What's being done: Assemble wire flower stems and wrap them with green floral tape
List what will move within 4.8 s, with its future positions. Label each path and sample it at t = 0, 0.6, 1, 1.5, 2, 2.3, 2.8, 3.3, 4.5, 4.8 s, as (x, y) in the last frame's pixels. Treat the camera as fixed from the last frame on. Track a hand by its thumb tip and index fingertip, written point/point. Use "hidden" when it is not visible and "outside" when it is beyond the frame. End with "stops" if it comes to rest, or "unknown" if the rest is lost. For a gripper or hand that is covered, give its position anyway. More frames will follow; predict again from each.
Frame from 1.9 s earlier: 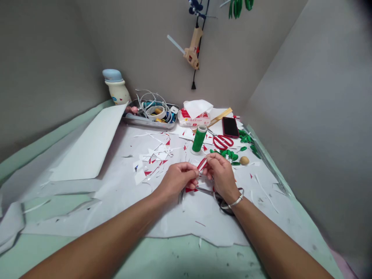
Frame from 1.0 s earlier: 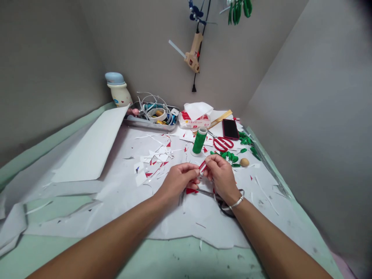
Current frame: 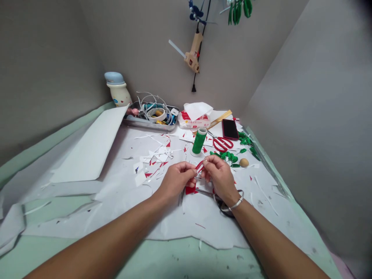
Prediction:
left hand: (198, 172)/(197, 172) (199, 172)/(200, 172) (194, 168)/(194, 169) (195, 167)/(196, 165) (194, 166)/(195, 165) (194, 167)/(196, 164) (193, 166)/(193, 164) (194, 167)/(194, 166) stops
right hand: (204, 162)/(205, 165) (206, 160)/(206, 163) (206, 160)/(205, 163) (199, 167)/(197, 167) stops

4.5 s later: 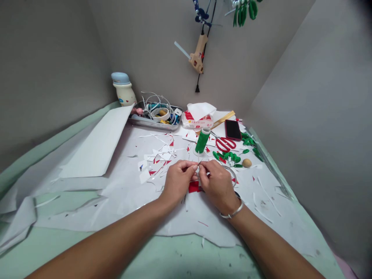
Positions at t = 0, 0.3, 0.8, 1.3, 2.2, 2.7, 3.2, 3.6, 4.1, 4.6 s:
red paper strip on thin wire: (200, 161) (201, 159) (199, 159) (194, 155) (204, 166) (216, 149) (197, 156) (198, 158) stops
left hand: (199, 166)/(198, 165) (199, 165)/(199, 165) (197, 165)/(196, 164) (191, 161)/(191, 161) (199, 169)/(199, 171) (193, 156)/(189, 152) (193, 155)/(191, 154) (194, 157)/(192, 156) (197, 159)/(196, 156) (196, 161)/(195, 157)
right hand: (202, 168)/(199, 168) (202, 168)/(199, 167) (207, 166)/(204, 167) (213, 168)/(219, 179) (212, 159)/(211, 166) (225, 148)/(222, 156) (205, 159)/(203, 167) (207, 159)/(207, 169) (210, 158)/(212, 168) (208, 158)/(209, 168)

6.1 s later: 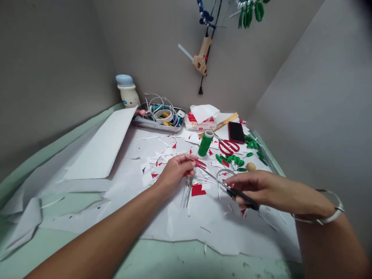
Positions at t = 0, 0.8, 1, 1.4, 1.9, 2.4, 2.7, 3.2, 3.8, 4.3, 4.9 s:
black-handled scissors: (227, 188) (227, 183) (226, 182) (223, 181) (220, 180) stops
right hand: (234, 198)/(222, 191) (233, 190)/(223, 186) (231, 188)/(223, 189) (226, 188)/(217, 183) (224, 186)/(214, 181) (223, 185)/(213, 181) stops

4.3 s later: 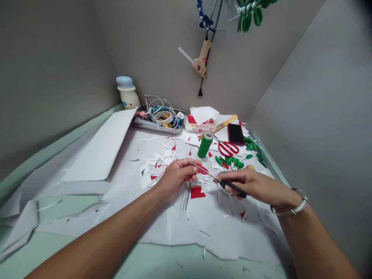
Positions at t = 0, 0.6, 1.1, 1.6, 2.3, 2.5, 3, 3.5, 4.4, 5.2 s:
red paper strip on thin wire: (202, 170) (202, 169) (203, 172) (202, 174) (195, 163) (197, 164) (199, 165) (216, 158) (219, 174) (212, 177)
black-handled scissors: (220, 181) (220, 182) (220, 182) (221, 181) (230, 207) (222, 209) (223, 216) stops
left hand: (198, 169)/(202, 166) (198, 169)/(202, 166) (199, 171)/(203, 166) (200, 172)/(203, 168) (191, 163)/(193, 158) (193, 165)/(195, 160) (194, 165)/(196, 160) (203, 172)/(202, 169) (207, 181)/(208, 179) (208, 185)/(209, 185)
right hand: (223, 186)/(212, 182) (223, 186)/(212, 181) (224, 185)/(213, 181) (224, 185)/(213, 184) (242, 212)/(231, 208) (236, 210)/(224, 211) (206, 169)/(204, 164) (223, 158)/(222, 160) (223, 171)/(226, 172) (219, 175)/(220, 175)

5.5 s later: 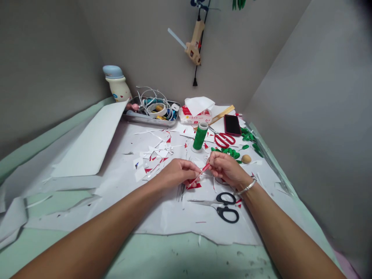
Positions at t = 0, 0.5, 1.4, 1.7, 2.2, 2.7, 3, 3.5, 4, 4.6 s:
red paper strip on thin wire: (205, 167) (204, 168) (204, 166) (203, 166) (203, 165) (204, 163) (202, 164) (203, 157) (190, 152) (189, 151)
left hand: (202, 176)/(202, 175) (201, 175)/(201, 175) (201, 174)/(201, 172) (199, 175)/(199, 171) (197, 174)/(199, 172) (198, 171)/(200, 169) (196, 172)/(198, 171) (196, 161)/(194, 156) (190, 153)/(191, 156) (189, 152)/(190, 155)
right hand: (212, 165)/(213, 165) (211, 165)/(212, 165) (210, 164)/(212, 164) (210, 164)/(211, 164) (209, 164)/(210, 164) (210, 161)/(211, 161) (208, 161)/(210, 162) (212, 155)/(213, 157) (203, 155)/(203, 159) (203, 156)/(202, 162)

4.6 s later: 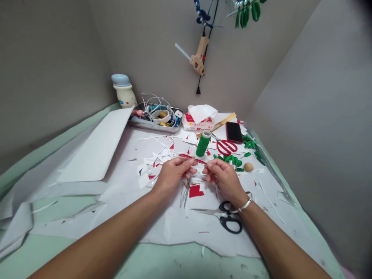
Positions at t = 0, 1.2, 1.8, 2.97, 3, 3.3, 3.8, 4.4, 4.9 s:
red paper strip on thin wire: (194, 159) (181, 151) (182, 153) stops
black-handled scissors: (221, 215) (225, 211) (209, 158) (211, 164) stops
left hand: (195, 160)/(195, 163) (183, 151)/(185, 155) (186, 152)/(189, 158) (188, 156)/(190, 159) stops
right hand: (208, 165)/(207, 170) (239, 219)/(224, 213) (216, 168)/(205, 154) (219, 174)/(208, 161) (219, 174)/(208, 161) (219, 174)/(208, 161) stops

